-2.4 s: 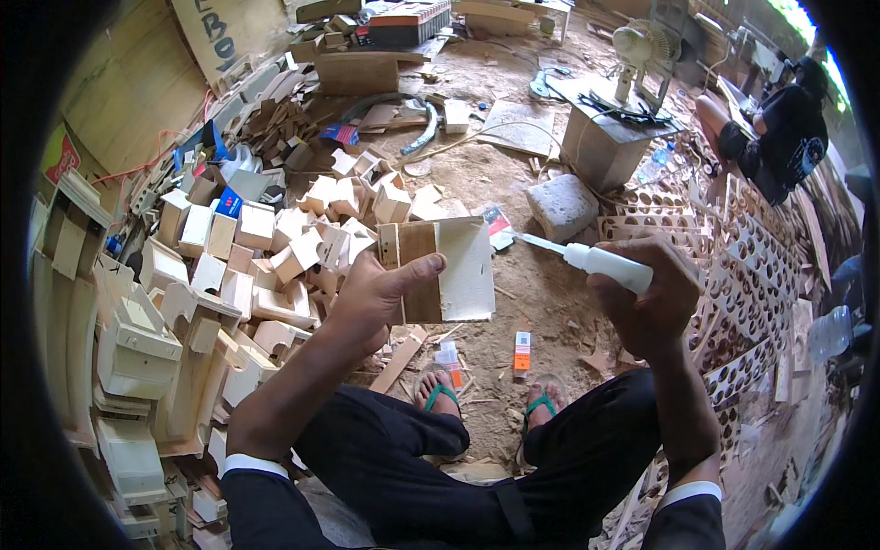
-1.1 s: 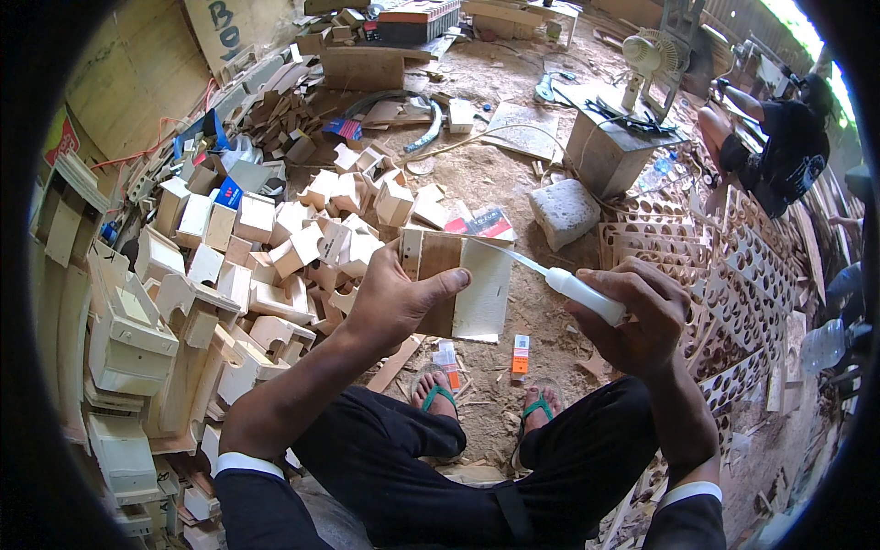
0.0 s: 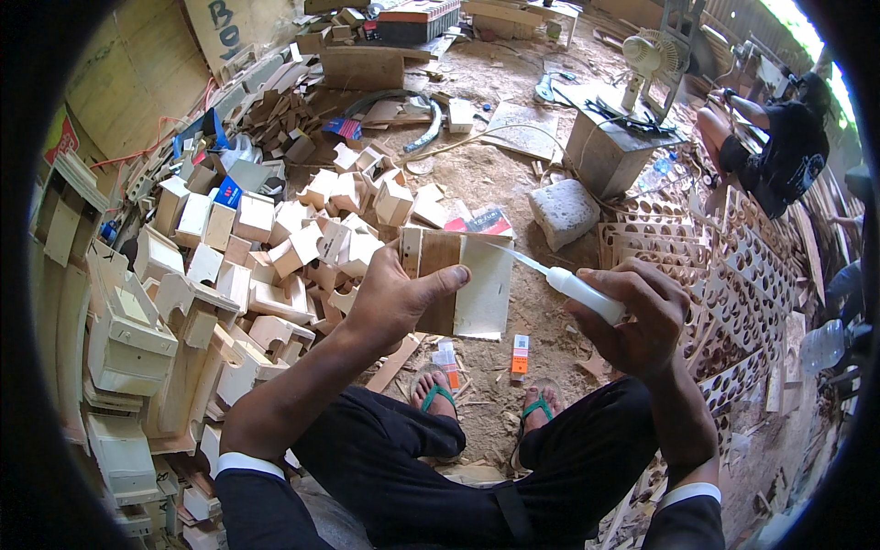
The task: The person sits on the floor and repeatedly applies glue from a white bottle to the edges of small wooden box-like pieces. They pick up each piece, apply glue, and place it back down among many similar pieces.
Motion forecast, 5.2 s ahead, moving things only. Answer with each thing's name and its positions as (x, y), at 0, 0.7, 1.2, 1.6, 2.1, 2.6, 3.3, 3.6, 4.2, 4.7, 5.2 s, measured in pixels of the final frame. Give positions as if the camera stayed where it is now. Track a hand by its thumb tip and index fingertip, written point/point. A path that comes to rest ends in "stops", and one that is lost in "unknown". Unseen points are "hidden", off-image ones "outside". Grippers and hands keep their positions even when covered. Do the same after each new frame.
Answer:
white glue bottle: (586, 294) (570, 328) (566, 328) (568, 328) (615, 279) (622, 254) (604, 253) (613, 256) (642, 253) (672, 250) (743, 296)
small wooden box with brown stripe: (457, 283) (450, 266) (452, 267) (452, 267) hidden hidden hidden hidden hidden hidden hidden
small wooden box with tan stripe: hidden hidden hidden hidden (346, 304) (346, 304) (387, 300) (429, 312) (432, 283) (480, 253) (726, 272)
left hand: (464, 268)/(444, 252) (461, 265)/(449, 238) (462, 268)/(448, 240) (464, 267)/(450, 240) (466, 285)/(457, 278) (526, 331)/(522, 327) (392, 273)/(394, 260) (400, 333)/(404, 304) (446, 312)/(446, 307) (434, 299)/(428, 286) (511, 207)/(508, 190)
right hand: (567, 305)/(588, 280) (558, 343)/(565, 312) (555, 344)/(562, 315) (554, 341)/(563, 312) (587, 288)/(613, 261) (606, 262)/(622, 238) (587, 260)/(603, 239) (598, 265)/(611, 243) (627, 258)/(643, 238) (660, 250)/(670, 244) (735, 299)/(739, 294)

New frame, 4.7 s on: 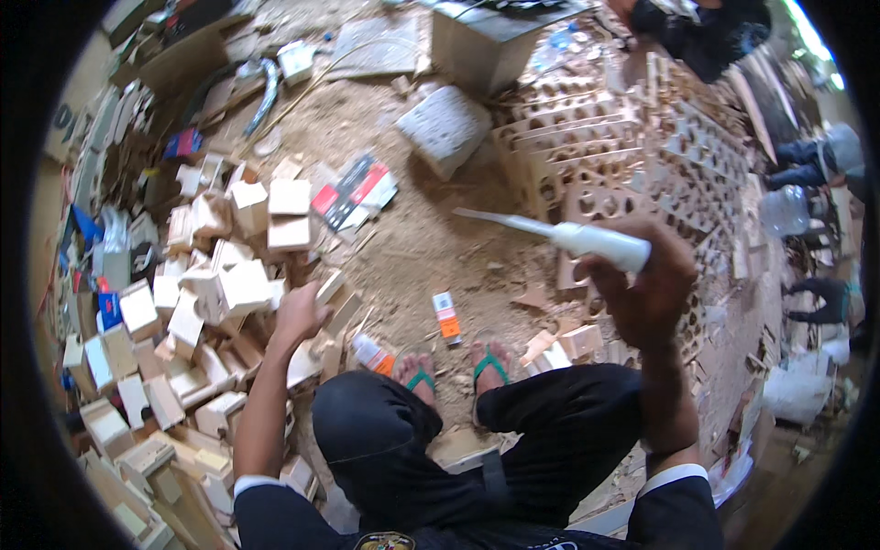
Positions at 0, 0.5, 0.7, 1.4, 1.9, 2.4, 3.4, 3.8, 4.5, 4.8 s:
white glue bottle: (601, 246) (721, 402) (730, 448) (685, 422) (670, 407) (671, 426) (659, 436) (669, 439) (620, 443) (615, 443)
small wooden box with tan stripe: (325, 291) (661, 539) hidden (701, 543) hidden (551, 502) (543, 493) (534, 494) (458, 414) (465, 407)
left hand: (327, 308)/(315, 296) (319, 244)/(316, 204) (331, 301)/(327, 200) (383, 323)/(380, 273) (441, 344)/(434, 285) (515, 401)/(502, 338) (527, 407)/(500, 334) (511, 390)/(496, 333) (479, 382)/(450, 324) (486, 388)/(457, 328)
right hand: (578, 252)/(598, 233) (704, 433)/(717, 393) (714, 477)/(728, 436) (674, 444)/(681, 410) (658, 426)/(669, 394) (652, 437)/(671, 408) (639, 442)/(664, 421) (653, 451)/(673, 417) (595, 447)/(620, 427) (591, 445)/(617, 427)

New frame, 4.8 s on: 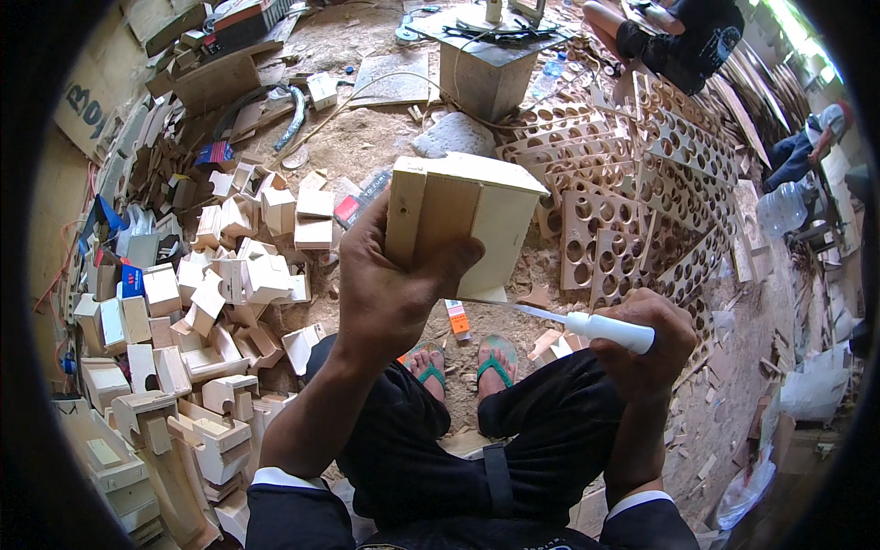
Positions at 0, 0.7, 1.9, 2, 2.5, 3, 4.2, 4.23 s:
white glue bottle: (609, 331) (627, 323) (692, 242) (693, 244) (674, 267) (672, 296) (610, 313) (611, 313)
small wooden box with slats: (304, 348) (304, 348) (304, 348) (304, 348) (311, 334) (436, 234) (458, 285) (459, 285)
left hand: (481, 245)/(458, 202) (458, 231)/(446, 198) (400, 313)/(400, 308) (357, 327)/(359, 325) (315, 330)/(311, 321) (401, 230)/(405, 202) (468, 268)/(451, 240) (469, 268)/(452, 240)
right hand: (587, 335)/(608, 315) (608, 324)/(623, 305) (675, 265)/(703, 249) (681, 265)/(693, 258) (682, 274)/(673, 259) (676, 303)/(660, 285) (587, 317)/(611, 298) (587, 317)/(611, 298)

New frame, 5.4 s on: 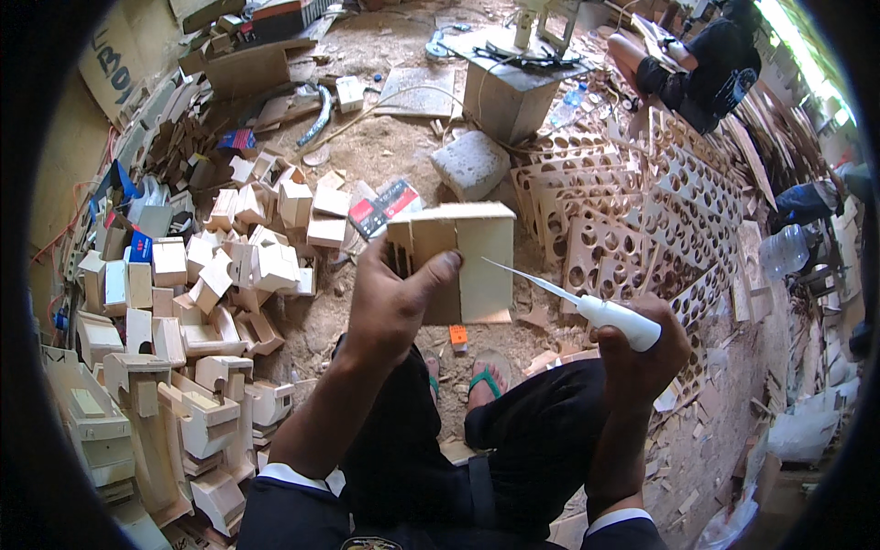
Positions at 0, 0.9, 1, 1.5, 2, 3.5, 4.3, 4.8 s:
white glue bottle: (619, 322) (575, 339) (575, 339) (575, 342) (575, 344) (613, 297) (615, 293) (632, 300)
small wooden box with slats: (451, 264) (438, 251) (438, 252) (440, 250) (454, 249) hidden hidden hidden
small wooden box with pale panel: (331, 201) (331, 201) (331, 201) (331, 201) (331, 201) (331, 201) (333, 229) (388, 199)
small wooden box with brown face: (327, 231) (327, 231) (327, 231) (327, 231) (327, 231) (327, 231) (330, 260) (350, 281)
left hand: (459, 255)/(450, 235) (448, 255)/(434, 233) (448, 255)/(434, 233) (451, 258)/(434, 233) (467, 267)/(448, 235) (361, 224)/(363, 211) (334, 255)/(341, 227) (333, 179)/(380, 181)
right hand: (598, 321)/(616, 307) (555, 344)/(572, 327) (556, 344)/(572, 327) unknown

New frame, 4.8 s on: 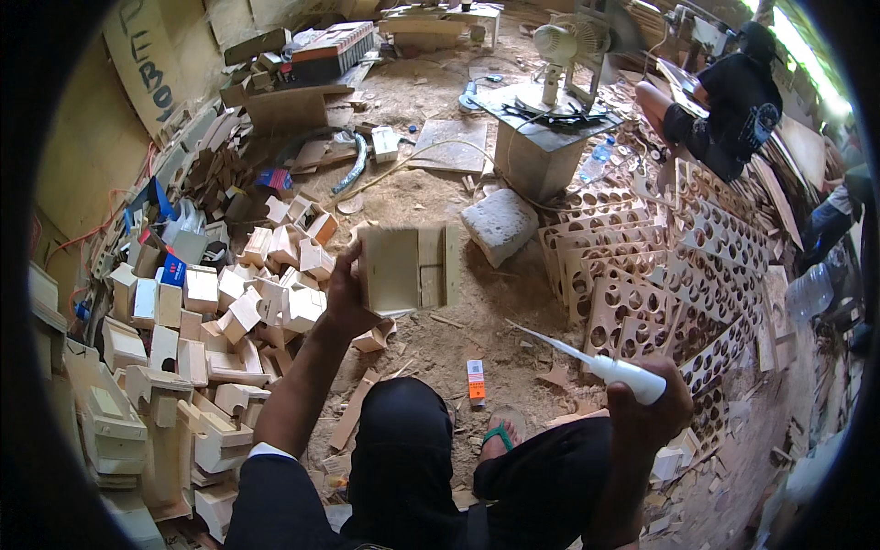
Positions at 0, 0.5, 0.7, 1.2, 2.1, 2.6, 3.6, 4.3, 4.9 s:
white glue bottle: (628, 379) (636, 419) (625, 419) (618, 412) (620, 412) (625, 414) (584, 423) (580, 424) (626, 402)
small wooden box with pale panel: (410, 268) (486, 363) (498, 380) (489, 372) (494, 378) (487, 373) (452, 353) (455, 359) hidden
left hand: (360, 243)/(405, 246) (408, 295)/(463, 300) (455, 343)/(480, 312) (446, 335)/(468, 310) (442, 328)/(480, 339) (441, 321)/(467, 341) (441, 357)/(430, 293) (449, 358)/(437, 294) (487, 356)/(487, 355)
right hand: (612, 384)/(629, 373) (619, 428)/(636, 401) (603, 420)/(629, 399) (594, 411)/(624, 396) (598, 411)/(626, 397) (597, 411)/(626, 400) (561, 424)/(586, 408) (562, 426)/(582, 409) (606, 416)/(635, 388)

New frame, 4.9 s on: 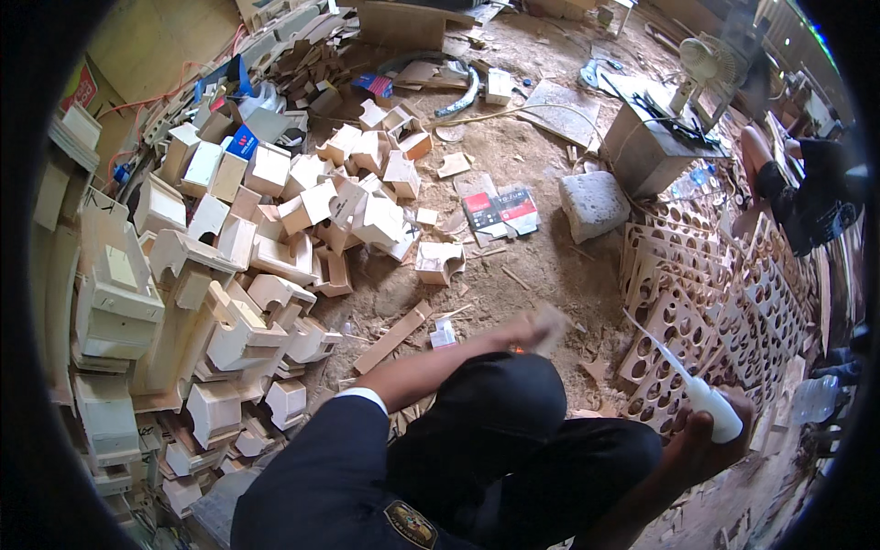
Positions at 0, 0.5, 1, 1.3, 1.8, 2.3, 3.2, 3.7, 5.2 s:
white glue bottle: (714, 408) (720, 396) (720, 389) (719, 386) (725, 400) (728, 416) (700, 403) (699, 404) (664, 405)
small wooden box with brown face: (439, 261) (439, 261) (436, 289) (434, 297) (580, 201) (630, 320) (634, 330) hidden (627, 295)
left hand: (553, 326)/(550, 325) (465, 260)/(460, 244) (421, 292)/(412, 270) (431, 297)/(419, 300) (553, 204)/(560, 188) (624, 298)/(616, 285) (634, 313)/(622, 292) unknown
right hand: (707, 414)/(714, 400) (714, 398)/(721, 386) (716, 389)/(724, 377) (718, 389)/(720, 377) (726, 400)/(718, 389) (724, 415)/(728, 402) (685, 397)/(708, 390) (686, 397)/(707, 392) (649, 405)/(667, 395)

